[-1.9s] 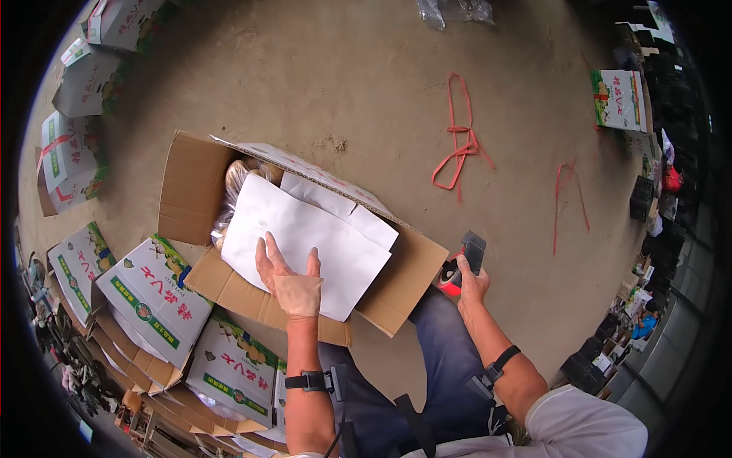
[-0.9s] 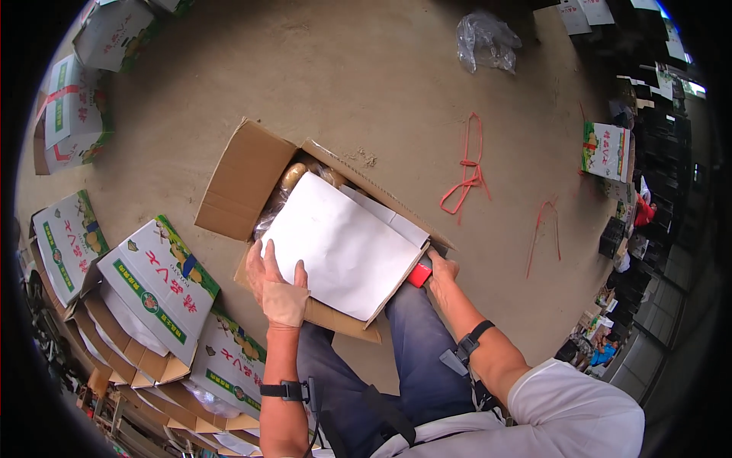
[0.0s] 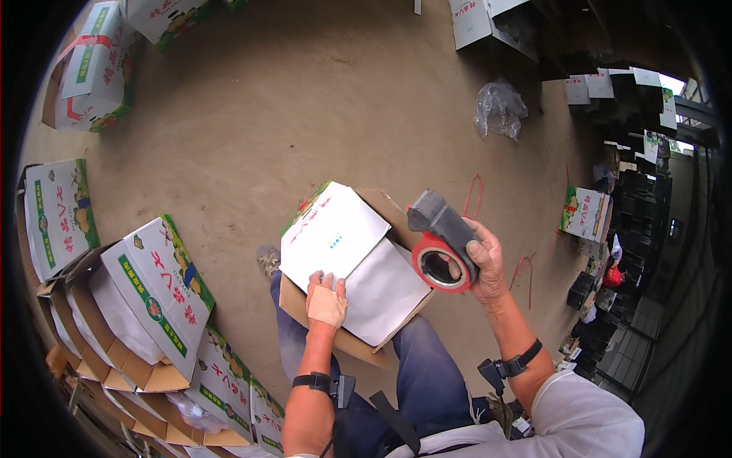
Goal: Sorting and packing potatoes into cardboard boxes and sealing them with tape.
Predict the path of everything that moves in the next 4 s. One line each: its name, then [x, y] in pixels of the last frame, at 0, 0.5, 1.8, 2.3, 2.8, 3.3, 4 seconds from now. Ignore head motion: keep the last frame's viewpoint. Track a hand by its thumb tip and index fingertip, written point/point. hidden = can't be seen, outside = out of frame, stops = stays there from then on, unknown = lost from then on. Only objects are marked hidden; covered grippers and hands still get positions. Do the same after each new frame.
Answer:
white printed cardboard potato box: [355, 263] [339, 257] [331, 247] [344, 246] [365, 252] [357, 269] [360, 277]
red and gray tape dispenser: [441, 246] [342, 249] [334, 251] [340, 257] [376, 281] [367, 287] [416, 326]
left hand: [338, 281]/[327, 276] [301, 249]/[323, 255] [288, 213]/[291, 218] [311, 224]/[309, 216] [305, 227]/[299, 231] [366, 305]/[366, 293] [374, 314]/[364, 316]
right hand: [471, 244]/[455, 225] [357, 231]/[350, 230] [339, 256]/[347, 240] [341, 261]/[348, 245] [382, 289]/[384, 269] [372, 300]/[373, 274] [418, 335]/[422, 320]

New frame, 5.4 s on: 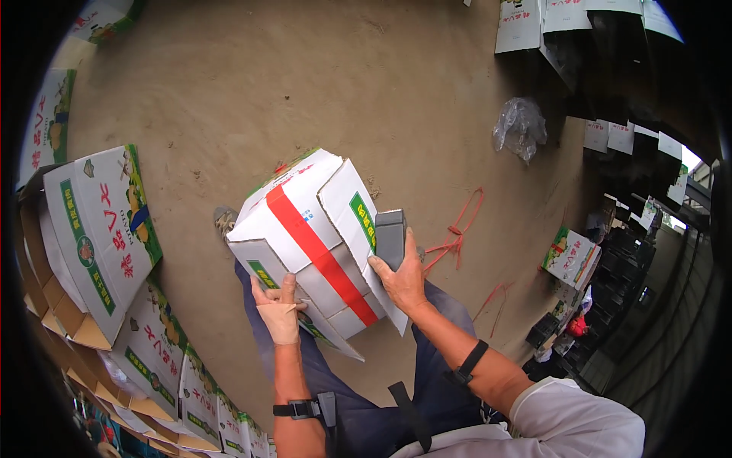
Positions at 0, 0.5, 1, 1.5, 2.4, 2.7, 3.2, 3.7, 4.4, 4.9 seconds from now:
white printed cardboard potato box: [318, 252] [312, 243] [308, 249] [267, 263] [343, 230] [351, 212] [308, 230] [315, 235] [319, 241] [318, 245]
red and gray tape dispenser: [391, 238] [393, 234] [384, 208] [312, 342] [311, 338] [329, 319] [346, 298] [394, 261] [445, 220] [395, 219]
left hand: [290, 277]/[256, 278] [314, 267]/[261, 276] [308, 268]/[265, 274] [249, 332]/[277, 319] [288, 275]/[287, 277] [298, 264]/[294, 258] [234, 268]/[238, 265] [397, 217]/[384, 180] [329, 236]/[327, 183] [340, 232]/[329, 185]
right hand: [371, 260]/[408, 230] [369, 258]/[415, 226] [368, 237]/[406, 194] [354, 369]/[297, 318] [322, 372]/[298, 328] [339, 353]/[315, 305] [336, 347]/[310, 311] [328, 347]/[322, 336] [458, 239]/[436, 209] [394, 227]/[397, 206]

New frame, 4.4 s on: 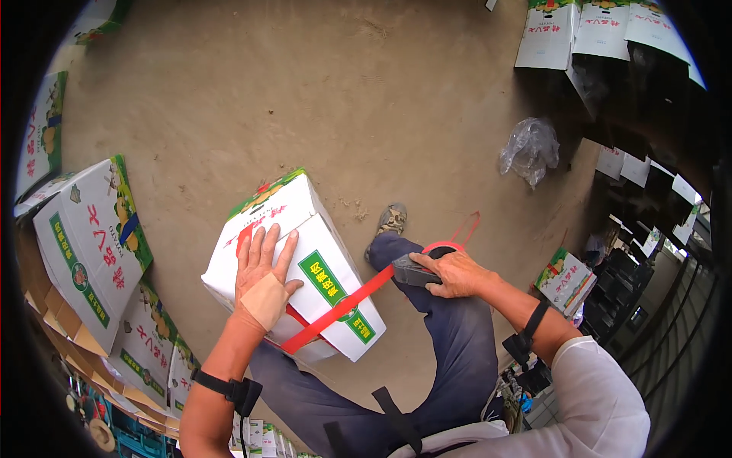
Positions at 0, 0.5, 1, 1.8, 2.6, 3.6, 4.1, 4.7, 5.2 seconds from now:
white printed cardboard potato box: [295, 269] [294, 273] [287, 290] [222, 332] [232, 250] stops
red and gray tape dispenser: [423, 267] [371, 261] [242, 352] [107, 354] [73, 299] hidden hidden hidden hidden
left hand: [296, 284]/[293, 234] [307, 280]/[294, 236] [240, 350]/[268, 328] [126, 366]/[121, 350] [85, 305]/[88, 311] unknown
right hand: [434, 289]/[416, 254] [369, 268]/[376, 244] [257, 379]/[252, 301] [165, 420]/[146, 377] [51, 157]/[86, 127] unknown

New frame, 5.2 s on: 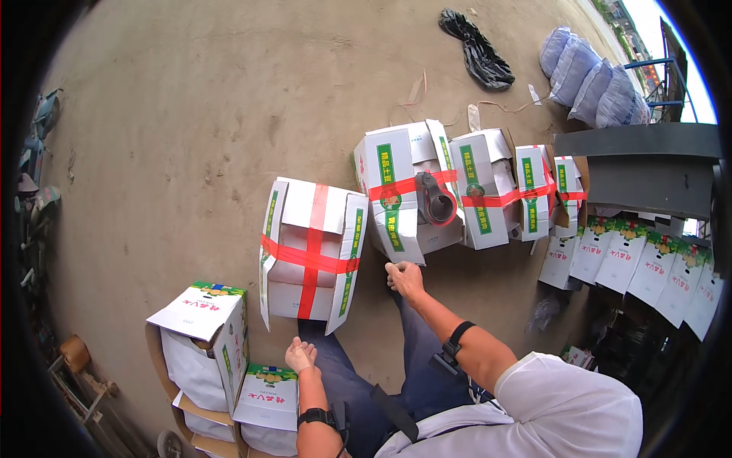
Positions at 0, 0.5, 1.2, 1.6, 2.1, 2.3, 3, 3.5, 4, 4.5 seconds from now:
white potato box with red tape cross: [312, 252] [312, 252] [317, 232] [313, 162] [309, 155] stops
left hand: [294, 335]/[296, 338] [242, 307]/[249, 321] [257, 276]/[269, 273] [264, 231]/[279, 237] [301, 275]/[297, 281] [311, 283]/[304, 282] [451, 318]/[441, 313] [464, 330]/[464, 332] [515, 383]/[512, 379] [510, 382]/[509, 379]
right hand: [385, 264]/[388, 273] [351, 304]/[350, 321] [361, 282]/[350, 289] [358, 243]/[349, 251] [410, 321]/[402, 322] [403, 371]/[396, 372] [442, 393]/[432, 390] [431, 420]/[423, 416] [446, 413]/[442, 409] [451, 417]/[448, 411]

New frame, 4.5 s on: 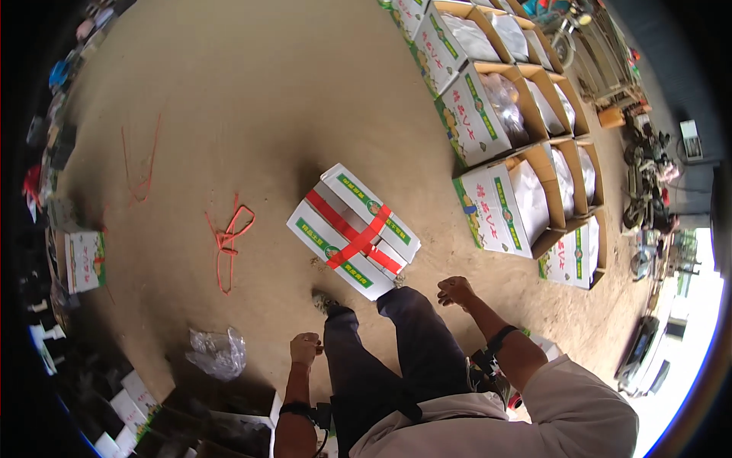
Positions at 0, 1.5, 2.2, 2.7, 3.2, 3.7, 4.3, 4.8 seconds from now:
white printed cardboard potato box: [353, 232] [353, 232] [340, 237] [331, 239] [324, 232] [310, 226] [344, 267] [389, 358]
left hand: [312, 337]/[314, 338] [310, 172]/[302, 173] [320, 148]/[306, 149] [329, 169]/[321, 176] [351, 168]/[340, 170] [351, 168]/[342, 175] [380, 223]/[372, 231] [409, 310]/[388, 307]
right hand: [434, 283]/[433, 286] [326, 279]/[317, 280] [365, 294]/[362, 303] [368, 290]/[366, 298] [322, 295]/[315, 294] [272, 207]/[283, 200] [294, 256]/[303, 249] [336, 365]/[336, 345]

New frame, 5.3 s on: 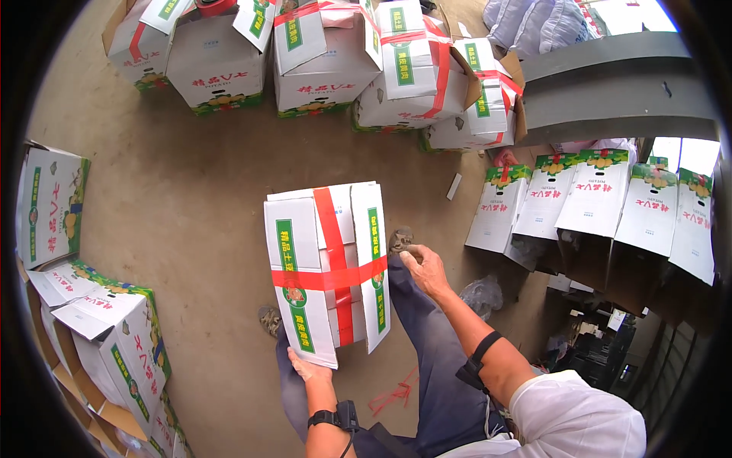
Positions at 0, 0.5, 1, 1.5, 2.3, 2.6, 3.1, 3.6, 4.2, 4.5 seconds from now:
white printed cardboard potato box: [328, 269] [327, 260] [333, 256] [353, 269] [375, 219] [392, 178] stops
left hand: [286, 347]/[298, 333] [292, 359]/[300, 343] [284, 353]/[291, 343] [262, 326]/[273, 321] [299, 293]/[308, 285] [323, 254]/[330, 249] [366, 288]/[358, 290] [240, 354]/[235, 356] [359, 314]/[348, 312] [337, 272]/[329, 274]
right hand: [404, 253]/[408, 250] [354, 183]/[355, 187] [384, 191]/[374, 196] [401, 306]/[391, 322] [396, 302]/[379, 308] [425, 251]/[404, 257] [445, 259]/[430, 271] [434, 308]/[429, 315] [480, 213]/[472, 221] [477, 202]/[473, 210]

